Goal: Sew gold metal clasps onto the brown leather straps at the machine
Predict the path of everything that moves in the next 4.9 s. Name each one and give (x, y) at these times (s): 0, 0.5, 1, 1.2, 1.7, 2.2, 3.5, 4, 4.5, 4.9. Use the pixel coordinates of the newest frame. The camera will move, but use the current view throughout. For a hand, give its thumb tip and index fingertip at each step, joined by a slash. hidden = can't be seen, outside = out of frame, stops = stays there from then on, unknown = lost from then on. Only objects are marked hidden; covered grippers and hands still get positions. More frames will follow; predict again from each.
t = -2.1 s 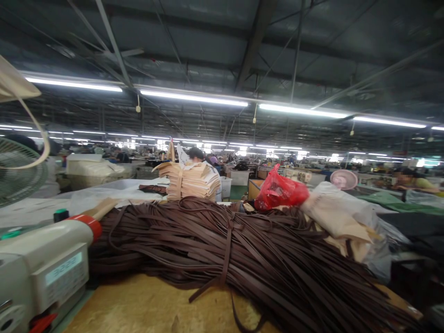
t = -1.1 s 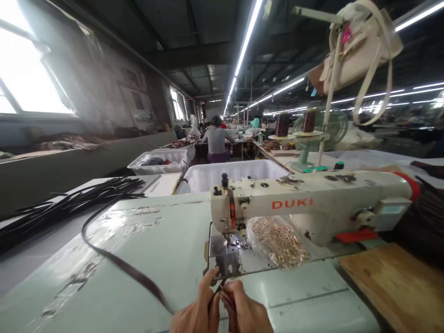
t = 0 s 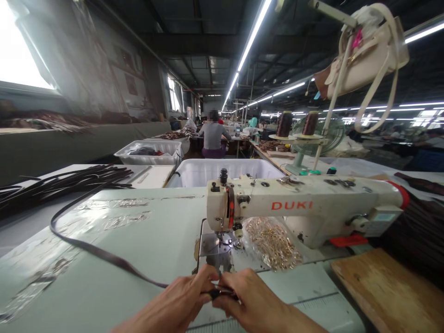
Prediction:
brown leather strap: (87, 247) (103, 237) (97, 225) (97, 228) (97, 223) (122, 205) (142, 205) (126, 207) (116, 207) (106, 209)
gold metal clasp: (219, 290) (220, 262) hidden hidden hidden hidden (220, 251) (223, 246) hidden hidden
metal thread snips: (230, 292) (231, 264) (224, 258) (225, 259) (221, 260) hidden hidden hidden (215, 267) (222, 268)
left hand: (210, 298)/(220, 293) (214, 265)/(215, 272) (212, 251)/(215, 254) (212, 252)/(214, 253) (210, 253)/(214, 251) (216, 247)/(223, 245) (212, 246)/(220, 243) (215, 238)/(218, 238) (213, 236)/(218, 240) (213, 235)/(217, 238)
right hand: (215, 305)/(221, 306) (216, 268)/(223, 278) (224, 259)/(215, 260) (221, 259)/(214, 259) (221, 257)/(216, 259) (228, 258)/(223, 255) (230, 249)/(236, 249) (228, 245)/(226, 241) (222, 260)/(219, 258) (231, 262)/(224, 257)

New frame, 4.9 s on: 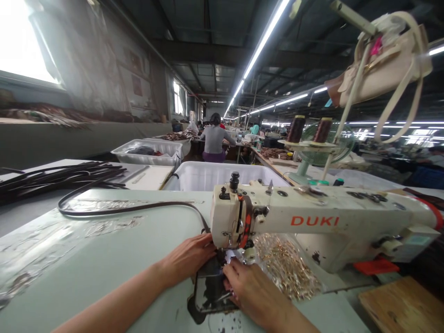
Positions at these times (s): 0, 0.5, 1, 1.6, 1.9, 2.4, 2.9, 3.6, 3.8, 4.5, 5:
brown leather strap: (87, 214) (83, 220) (107, 267) (113, 267) (112, 266) (115, 269) (123, 279) (107, 283) (93, 279) (88, 267) (87, 261)
left hand: (215, 251)/(219, 256) (217, 256)/(219, 260) (214, 263)/(217, 259) (214, 258)/(217, 258) (215, 257)/(218, 255) (216, 257)/(215, 256) (217, 259)/(213, 259) (231, 324)/(232, 280) (225, 309)/(226, 283) (215, 261)/(220, 266) (213, 264)/(218, 270)
right hand: (235, 288)/(228, 281) (237, 282)/(226, 269) (242, 257)/(239, 261) (242, 256)/(237, 262) (242, 257)/(237, 264) (244, 260)/(240, 267) (238, 261)/(239, 262) (232, 259)/(233, 250) (230, 265)/(237, 256) (232, 267)/(231, 264) (234, 267)/(225, 263)

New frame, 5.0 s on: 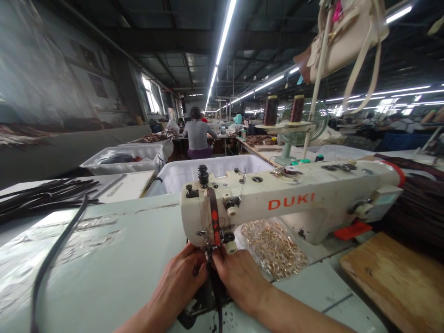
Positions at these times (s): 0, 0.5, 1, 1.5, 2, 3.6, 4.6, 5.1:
brown leather strap: (35, 301) (31, 299) (40, 291) (48, 277) (46, 283) (101, 287) (44, 285) (53, 292)
metal thread snips: hidden hidden hidden hidden hidden (229, 258) (226, 273) (225, 272)
left hand: (201, 263)/(208, 267) (191, 259)/(193, 260) (202, 262)/(206, 264) (188, 253)/(188, 251) (198, 263)/(202, 263) (192, 285)/(197, 259) (197, 290)/(218, 275) unknown
right hand: (224, 261)/(214, 259) (226, 257)/(228, 257) (225, 259)/(226, 255) (227, 257)/(228, 252) (225, 260)/(226, 252) (236, 258)/(234, 257) (229, 272)/(226, 271) unknown

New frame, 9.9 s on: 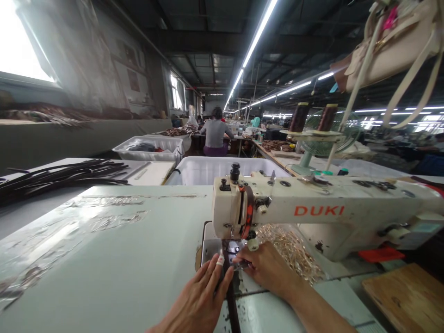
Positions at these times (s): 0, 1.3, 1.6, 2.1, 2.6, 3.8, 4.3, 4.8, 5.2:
brown leather strap: (232, 303) (230, 296) (230, 295) (227, 265) (228, 259) (199, 207) (195, 211) (194, 210) (191, 212)
metal thread snips: (241, 265) (239, 267) (238, 267) (239, 266) (239, 266) (241, 266) (231, 279) (238, 275) (242, 272)
left hand: outside/(233, 270) (215, 298)/(237, 275) (206, 294)/(230, 279) unknown
right hand: (241, 263)/(234, 260) (242, 263)/(238, 262) (241, 261)/(237, 261) (242, 262)/(236, 261) (243, 262)/(242, 264) (241, 261)/(242, 265) (233, 272)/(223, 255) outside (241, 279)/(233, 277)

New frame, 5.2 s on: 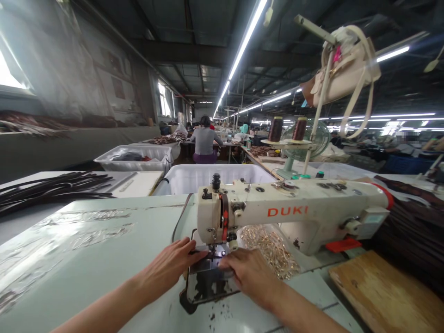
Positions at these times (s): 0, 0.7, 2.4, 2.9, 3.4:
brown leather strap: (178, 221) (182, 223) (184, 234) (187, 231) (188, 230)
metal thread snips: (226, 273) (229, 275) hidden hidden (250, 307)
left hand: (182, 256)/(210, 252) (199, 292)/(209, 264) (220, 302)/(215, 267) (216, 313)/(214, 266) (212, 314)/(213, 267)
right hand: (225, 280)/(218, 279) (234, 272)/(228, 271) unknown

